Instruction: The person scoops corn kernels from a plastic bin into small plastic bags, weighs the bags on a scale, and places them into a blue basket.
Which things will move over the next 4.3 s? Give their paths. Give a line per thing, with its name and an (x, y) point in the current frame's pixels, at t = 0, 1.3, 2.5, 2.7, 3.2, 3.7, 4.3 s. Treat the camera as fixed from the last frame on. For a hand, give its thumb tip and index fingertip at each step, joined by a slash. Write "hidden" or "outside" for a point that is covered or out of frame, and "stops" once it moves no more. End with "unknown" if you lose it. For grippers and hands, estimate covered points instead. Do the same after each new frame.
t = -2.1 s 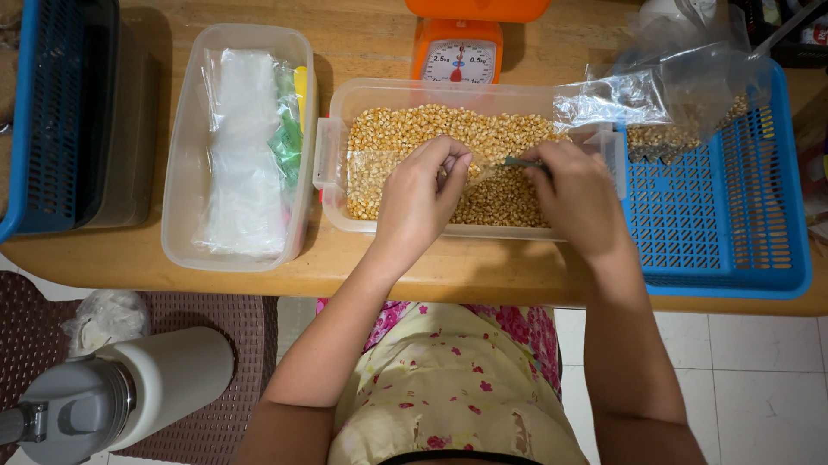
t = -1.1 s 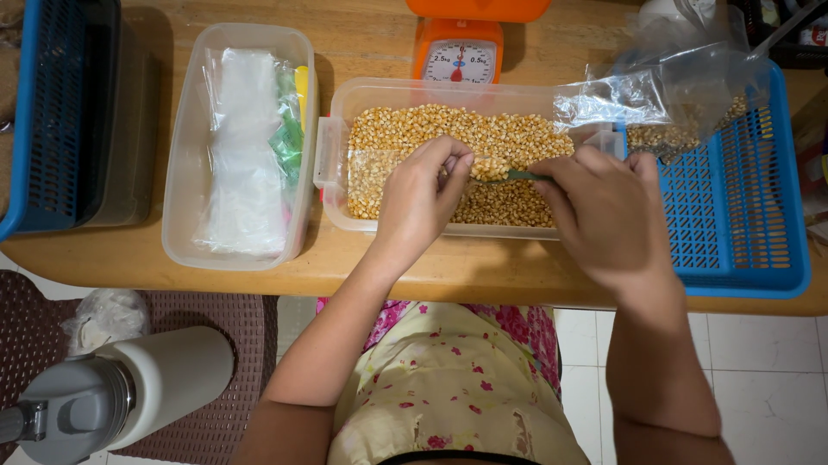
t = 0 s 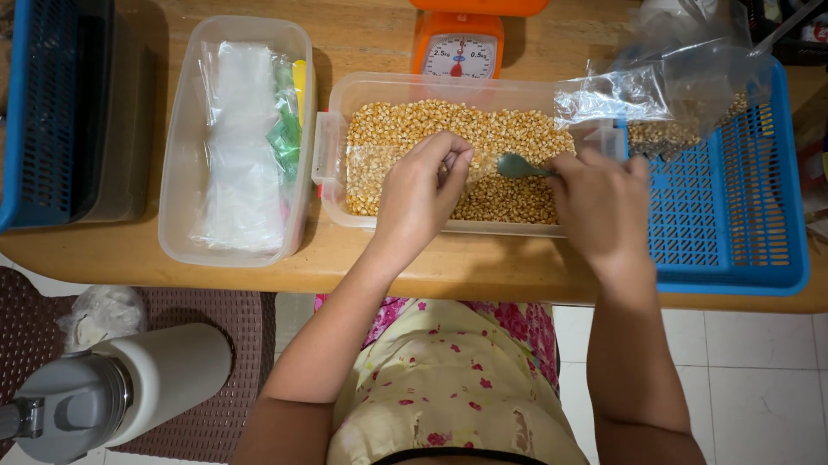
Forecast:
small green spoon: (533, 169) (539, 168) (546, 153) (532, 165) (507, 155) (536, 161) (519, 175)
right hand: (550, 178)/(551, 174) (561, 182)/(549, 167) (565, 152)/(565, 150) (546, 174)/(551, 166) (510, 164)/(510, 156) (551, 173)/(544, 163) (535, 181)/(526, 169)

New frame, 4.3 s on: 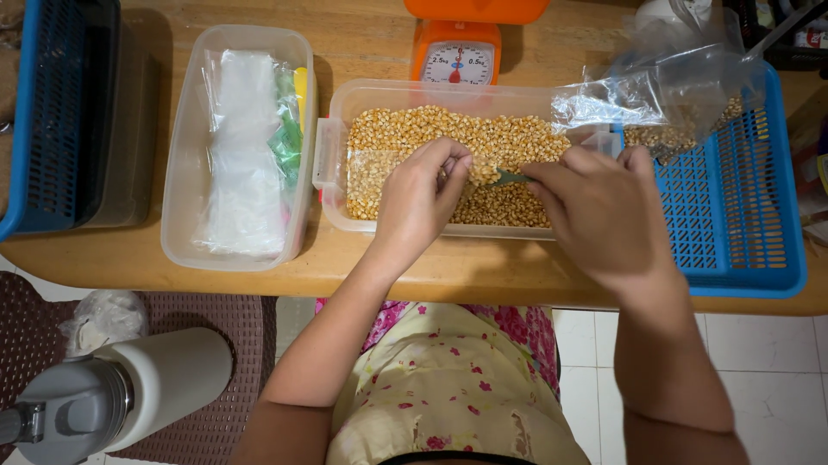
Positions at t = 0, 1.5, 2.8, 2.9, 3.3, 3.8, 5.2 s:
small green spoon: (515, 178) (544, 191) stops
small clear plastic bag of corn kernels: (387, 171) (467, 158) (514, 152) (513, 151) (511, 152) (505, 147) outside
left hand: (465, 161)/(465, 171) (504, 83)/(495, 85) (510, 153)/(507, 153) (508, 152)/(505, 154) (502, 151)/(496, 152) (524, 143)/(511, 133) (455, 161)/(449, 139)
right hand: (533, 184)/(523, 173) (502, 148)/(514, 134) (561, 124)/(600, 109) (553, 145)/(587, 111) (577, 110)/(586, 104) (551, 94)/(565, 93) outside

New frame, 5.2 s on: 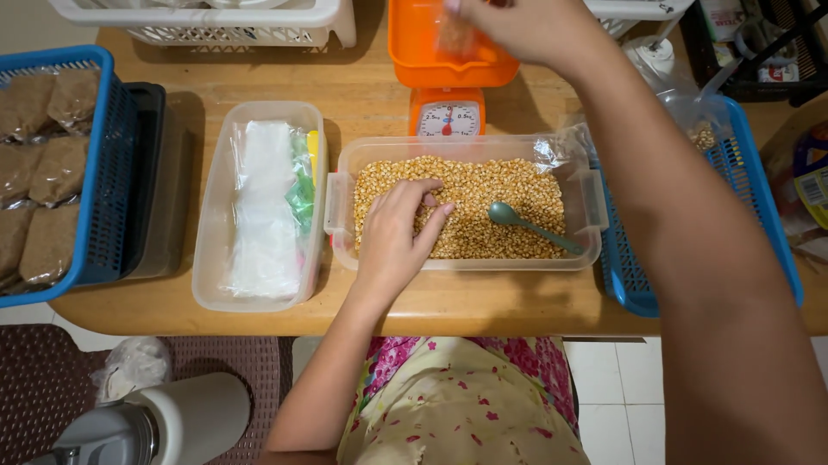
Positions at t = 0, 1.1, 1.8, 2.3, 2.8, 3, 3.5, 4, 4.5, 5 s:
small clear plastic bag of corn kernels: (455, 36) hidden (432, 203) (425, 184) (426, 187) (425, 187) (427, 192) (425, 193) (450, 203) (472, 189)
left hand: (448, 208)/(442, 188) (447, 204)/(440, 181) (429, 161)/(466, 160) (428, 158)/(463, 151) (418, 161)/(456, 150) (420, 164)/(458, 154) (420, 167)/(457, 153) (415, 166)/(453, 153) (447, 164)/(490, 157) (484, 197)/(484, 224)

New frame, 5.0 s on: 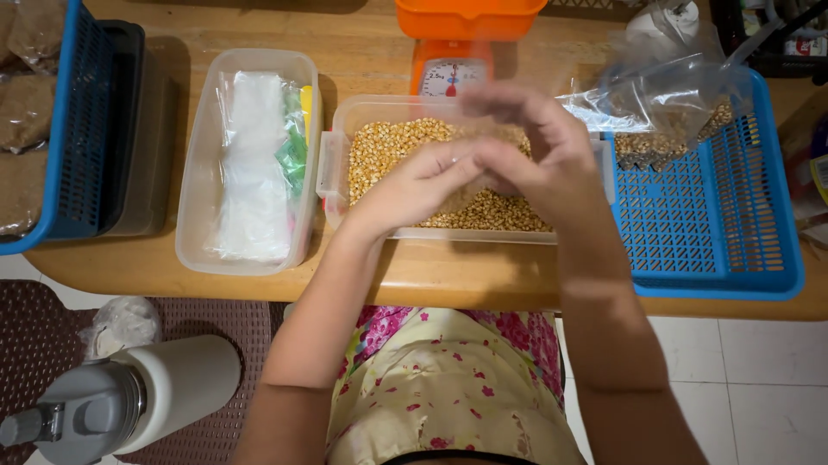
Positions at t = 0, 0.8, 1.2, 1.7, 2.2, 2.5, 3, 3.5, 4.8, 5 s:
small clear plastic bag of corn kernels: (476, 149) (439, 159) (420, 161) (418, 158) (381, 138) (412, 115) (460, 135) (464, 137) stops
left hand: (488, 159)/(486, 189) (398, 171)/(359, 184) (344, 156)/(323, 174) (336, 147)/(322, 160) (392, 147)/(354, 170) (431, 92)/(444, 114) (474, 114)/(514, 107) (476, 107)/(517, 97) (477, 100)/(518, 101) (472, 95)/(514, 88)
right hand: (474, 142)/(471, 97) (523, 154)/(520, 152) (488, 167)/(491, 167) (472, 175)/(474, 175) (527, 129)/(521, 119) (464, 175)/(458, 138) (457, 181)/(453, 159) (449, 193)/(442, 185) (449, 203)/(439, 193) (453, 195)/(442, 196)

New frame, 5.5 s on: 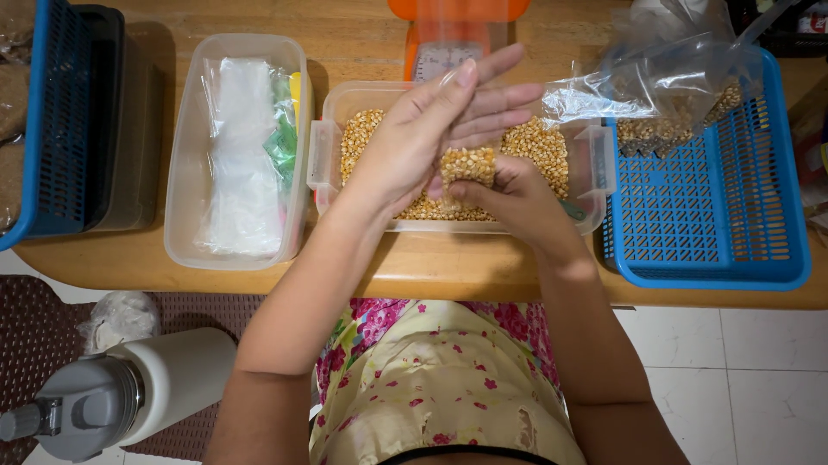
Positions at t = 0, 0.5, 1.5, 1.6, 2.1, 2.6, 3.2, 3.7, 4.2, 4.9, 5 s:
small clear plastic bag of corn kernels: (466, 139) (465, 142) (448, 143) (450, 145) (448, 138) (416, 142) (400, 133) (406, 123) (429, 125) (444, 127) (445, 127)
left hand: (469, 74)/(517, 55) (475, 68)/(527, 58) (479, 185)/(494, 179) (485, 194)/(504, 185) (411, 169)/(376, 187) (342, 141)/(317, 170) (352, 149)/(318, 170) (400, 146)/(403, 164) (423, 81)/(475, 86) (441, 70)/(490, 56) (443, 70)/(490, 56)
right hand: (447, 193)/(440, 186) (446, 193)/(438, 183) (433, 84)/(420, 86) (442, 70)/(428, 67) (531, 120)/(530, 114) (480, 152)/(485, 149) (488, 132)/(487, 131) (497, 10)/(506, 9) unknown

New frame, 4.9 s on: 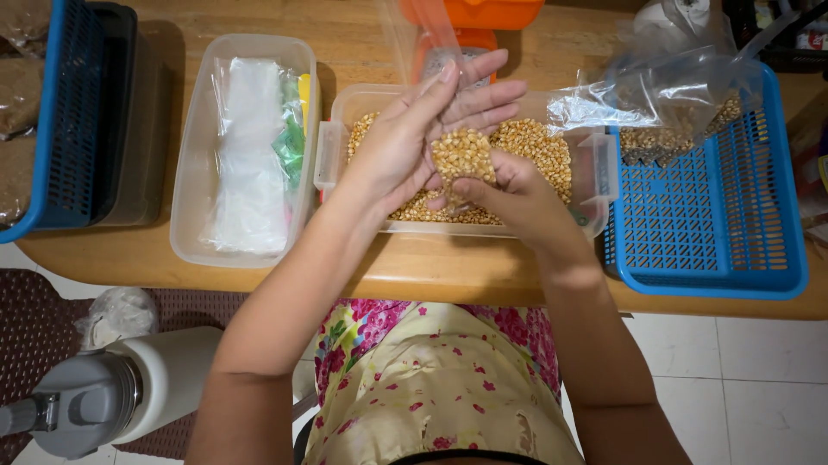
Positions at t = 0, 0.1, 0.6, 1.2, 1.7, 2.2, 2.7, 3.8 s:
small clear plastic bag of corn kernels: (453, 129) (454, 129) (460, 127) (460, 140) (479, 141) (481, 145) (476, 150) (664, 170)
left hand: (453, 73)/(501, 61) (455, 74)/(500, 62) (459, 68)/(505, 57) (460, 62)/(513, 53) (503, 120)/(525, 63) (495, 111)/(538, 107) (489, 97)/(533, 95) (479, 144)/(492, 110)
right hand: (448, 186)/(435, 177) (451, 186)/(434, 185) (454, 185)/(441, 182) (444, 205)/(433, 187) (456, 195)/(443, 187) (446, 203)/(438, 192) (449, 201)/(437, 191) (732, 123)/(717, 137)

